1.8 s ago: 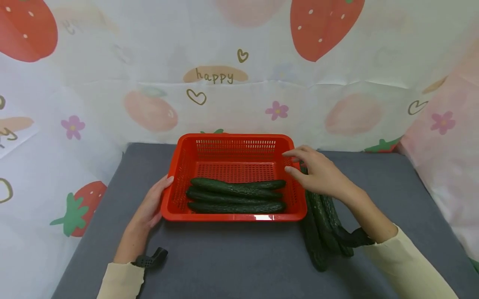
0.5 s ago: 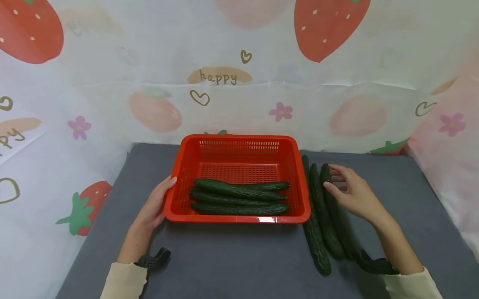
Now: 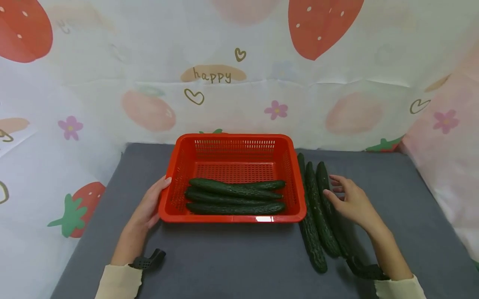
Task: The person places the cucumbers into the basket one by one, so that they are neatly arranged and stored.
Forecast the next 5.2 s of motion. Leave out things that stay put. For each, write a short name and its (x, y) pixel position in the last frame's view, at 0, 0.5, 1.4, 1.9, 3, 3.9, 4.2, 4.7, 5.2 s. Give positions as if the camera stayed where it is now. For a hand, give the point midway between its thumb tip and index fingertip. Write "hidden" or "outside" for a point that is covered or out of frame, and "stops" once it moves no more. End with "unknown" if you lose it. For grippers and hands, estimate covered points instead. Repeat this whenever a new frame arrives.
dark green cucumber: (331, 209) (331, 209) (332, 211) (338, 214) (347, 213) (340, 199) (334, 192) (312, 173) (275, 158)
right hand: (317, 181) (319, 187) (320, 194) (323, 195) (330, 203) (326, 191) (320, 183) (300, 168) (268, 158)

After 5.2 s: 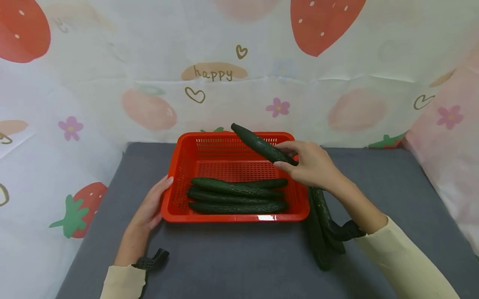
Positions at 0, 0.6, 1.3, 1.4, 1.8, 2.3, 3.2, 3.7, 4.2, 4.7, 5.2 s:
dark green cucumber: (278, 157) (249, 157) (243, 157) (244, 156) (239, 177) stops
right hand: (270, 157) (245, 159) (235, 159) (235, 158) (240, 157) (253, 161) (282, 163) (298, 169) (306, 178) (309, 183) (312, 188)

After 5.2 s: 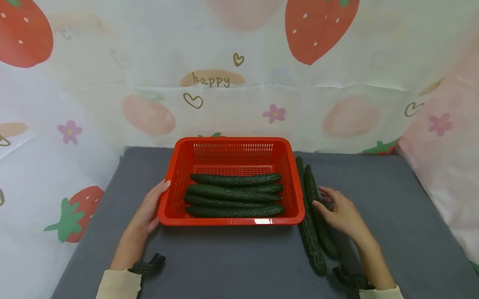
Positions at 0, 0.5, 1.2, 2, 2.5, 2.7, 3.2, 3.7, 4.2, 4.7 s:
dark green cucumber: (317, 213) (317, 213) (318, 213) (327, 216) (328, 215) (328, 216) (332, 205) (332, 194) (317, 177) (296, 162)
right hand: (308, 192) (307, 197) (309, 201) (314, 204) (314, 207) (316, 206) (321, 198) (318, 188) (306, 174) (286, 160)

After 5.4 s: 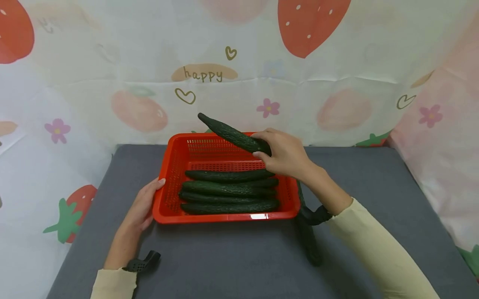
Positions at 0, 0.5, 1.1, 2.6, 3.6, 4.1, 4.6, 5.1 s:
dark green cucumber: (253, 145) (237, 147) (229, 165) stops
right hand: (249, 147) (237, 149) (238, 144) (274, 154) (294, 168) (293, 184) (289, 191) (297, 195)

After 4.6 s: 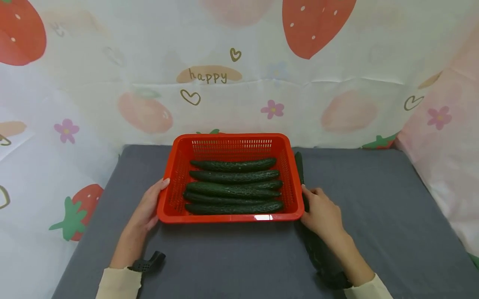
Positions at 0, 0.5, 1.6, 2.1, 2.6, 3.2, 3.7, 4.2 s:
long dark green cucumber: (307, 214) (314, 216) (321, 212) (325, 198) (309, 180) (293, 170) (277, 162) (262, 161)
right hand: (293, 192) (302, 197) (310, 197) (313, 189) (301, 178) (285, 169) (272, 163) (256, 160)

